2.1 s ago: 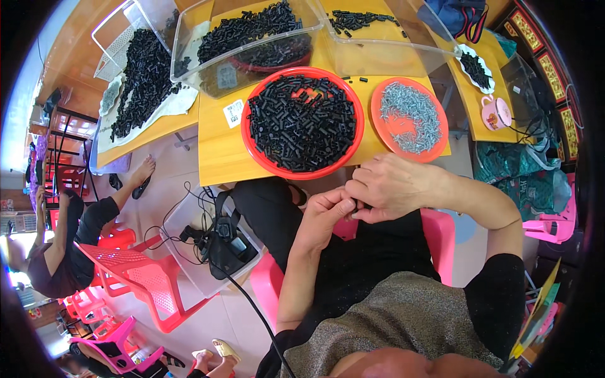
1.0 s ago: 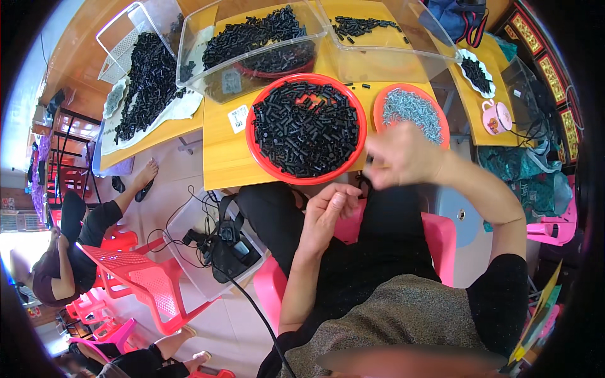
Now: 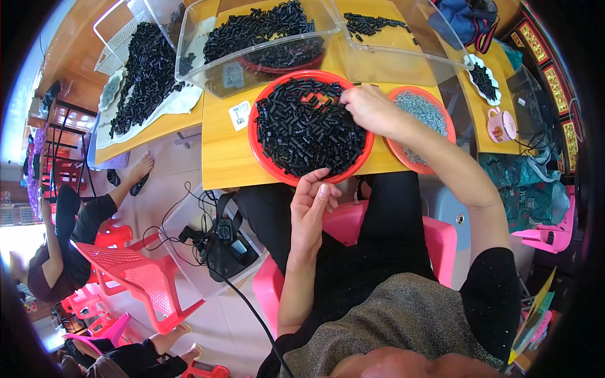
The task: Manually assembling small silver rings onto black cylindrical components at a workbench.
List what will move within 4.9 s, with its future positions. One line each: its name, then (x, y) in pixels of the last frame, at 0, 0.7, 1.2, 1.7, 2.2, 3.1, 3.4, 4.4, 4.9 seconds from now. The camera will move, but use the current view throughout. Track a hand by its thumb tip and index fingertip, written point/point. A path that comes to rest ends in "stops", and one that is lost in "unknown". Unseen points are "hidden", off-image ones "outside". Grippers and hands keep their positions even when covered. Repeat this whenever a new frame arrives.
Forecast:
right hand: (351, 105)/(348, 104) (352, 96)/(349, 96) (342, 105)/(340, 102) (335, 109)/(339, 106) (363, 196)/(363, 187) (361, 193)/(360, 183) (357, 193)/(359, 190) (349, 105)/(347, 103) (350, 114)/(349, 110)

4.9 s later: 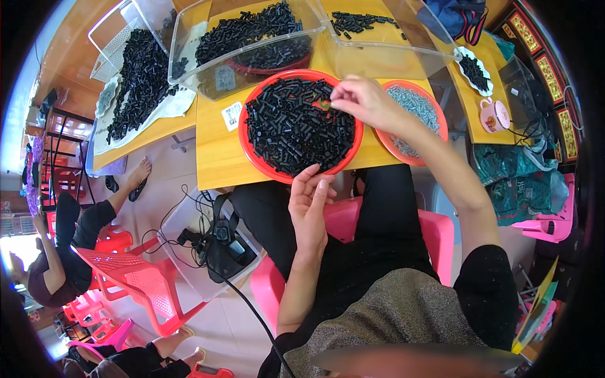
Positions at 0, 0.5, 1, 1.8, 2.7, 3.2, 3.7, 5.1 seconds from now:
black cylindrical component: hidden (360, 186) (347, 186) (343, 185) (336, 183) (318, 180) stops
left hand: (323, 181)/(318, 165) (354, 194)/(353, 178) (340, 187)/(343, 175) (336, 186)/(338, 174) (330, 184)/(334, 172) (309, 180)/(314, 170) stops
right hand: (340, 110)/(340, 106) (375, 180)/(370, 179) (406, 124)/(408, 122) (357, 191)/(360, 185) (347, 184)/(350, 176) (314, 110)/(305, 102) (326, 85)/(320, 82) (318, 89)/(315, 89)

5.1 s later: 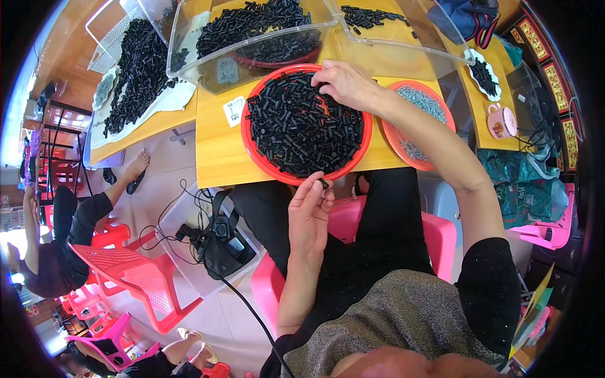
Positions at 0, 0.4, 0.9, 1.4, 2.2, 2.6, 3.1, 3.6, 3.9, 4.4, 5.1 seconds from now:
black cylindrical component: (323, 183) (323, 183) (322, 184) (323, 184) (323, 183) (323, 183) (325, 183) (329, 187) (334, 189) (338, 195) (350, 198)
small black insert piece: hidden hidden hidden hidden hidden (331, 134) (334, 189) (336, 191) (339, 192) (342, 198) (352, 203)
left hand: (316, 184)/(319, 172) (315, 184)/(319, 172) (315, 184)/(318, 173) (315, 184)/(318, 172) (314, 184)/(317, 172) (314, 183)/(317, 171) (319, 185)/(320, 170) (324, 189)/(322, 175) (328, 190)/(326, 177) (332, 195)/(331, 183) (341, 193)/(344, 181)
right hand: (324, 86)/(321, 86) (344, 88)/(343, 86) (325, 80)/(322, 77) (316, 82)/(317, 79) (314, 77)/(319, 77) (335, 129)/(333, 126) (344, 189)/(338, 176) (344, 191)/(342, 177) (348, 195)/(345, 178) (351, 198)/(349, 180) (355, 213)/(351, 187)

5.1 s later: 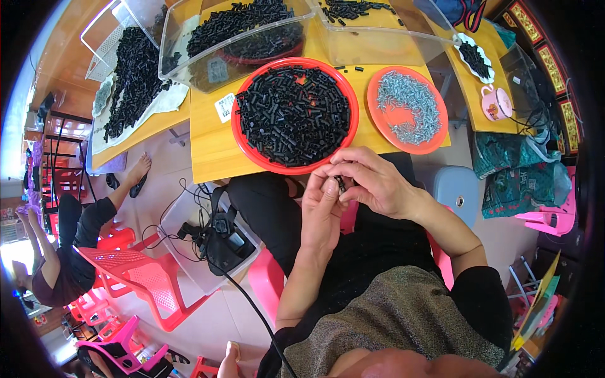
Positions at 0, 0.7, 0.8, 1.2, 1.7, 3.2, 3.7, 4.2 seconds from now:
black cylindrical component: (339, 183) (359, 196) (358, 195) (362, 201) hidden hidden hidden hidden
black cylindrical component: hidden hidden hidden hidden hidden (323, 155) (337, 174) (336, 176)
left hand: (331, 179)/(333, 168) (354, 190)/(362, 196) (353, 191)/(362, 196) (354, 198)/(360, 205) (375, 206)/(376, 197) (325, 172)/(325, 158) (332, 175)/(339, 167) (328, 175)/(336, 162)
right hand: (345, 198)/(339, 172) (364, 205)/(372, 180) (363, 204)/(374, 180) (366, 205)/(377, 186) (370, 212)/(379, 189) (332, 155)/(331, 157) (406, 128)/(406, 127) (397, 111)/(398, 109)

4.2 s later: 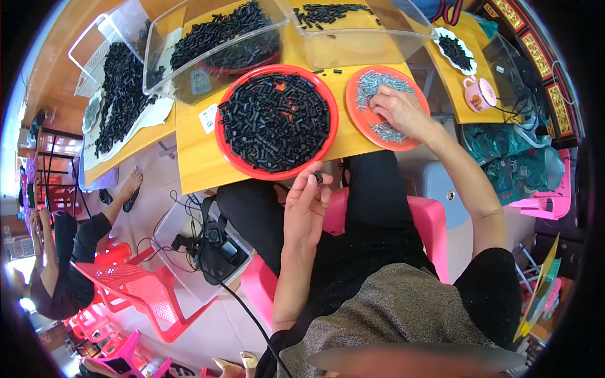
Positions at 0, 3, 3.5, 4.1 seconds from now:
black cylindrical component: (319, 179) hidden (304, 176) (304, 176)
right hand: (378, 110)/(379, 108) (279, 88)/(277, 85) (267, 108)/(267, 104) (303, 93)/(301, 94)

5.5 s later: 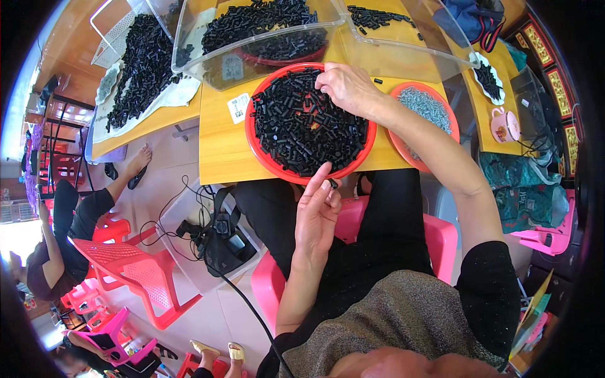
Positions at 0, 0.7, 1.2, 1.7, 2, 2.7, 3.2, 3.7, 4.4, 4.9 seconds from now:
small black insert piece: hidden hidden hidden hidden hidden hidden hidden hidden (333, 120) (346, 190)
right hand: (326, 88)/(323, 88) (318, 98)/(309, 99) (342, 97)/(337, 96) (323, 93)/(319, 92) (317, 92)/(314, 92) (340, 139)/(334, 117) (338, 112)/(333, 99) (324, 91)/(326, 87) (339, 123)/(341, 123) (356, 194)/(352, 182)

